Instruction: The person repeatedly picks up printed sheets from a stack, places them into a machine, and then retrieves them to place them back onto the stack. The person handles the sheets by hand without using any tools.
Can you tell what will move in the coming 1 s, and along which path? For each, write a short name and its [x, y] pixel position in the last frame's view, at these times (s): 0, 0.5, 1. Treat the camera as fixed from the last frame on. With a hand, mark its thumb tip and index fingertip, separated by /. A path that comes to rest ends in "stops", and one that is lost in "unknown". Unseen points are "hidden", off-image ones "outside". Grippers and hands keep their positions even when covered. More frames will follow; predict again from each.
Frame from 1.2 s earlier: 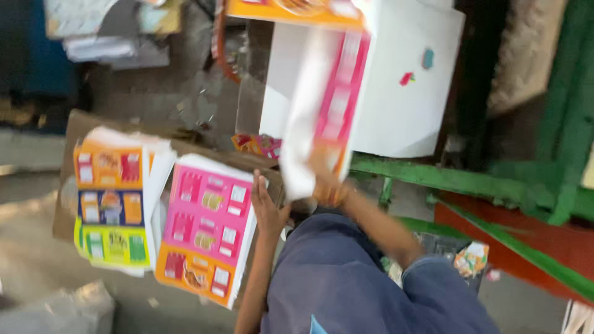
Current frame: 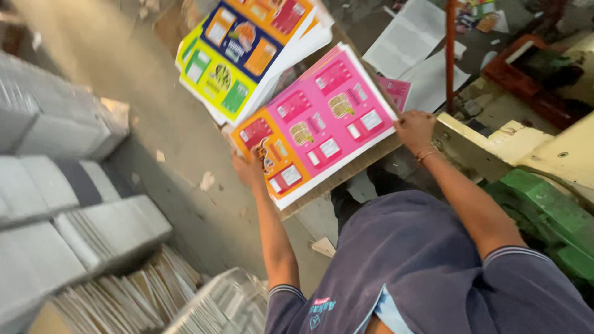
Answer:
left hand: [253, 141]/[227, 146] [387, 172]/[383, 155] [390, 159]/[389, 149]
right hand: [389, 117]/[397, 115] [405, 164]/[407, 156] outside

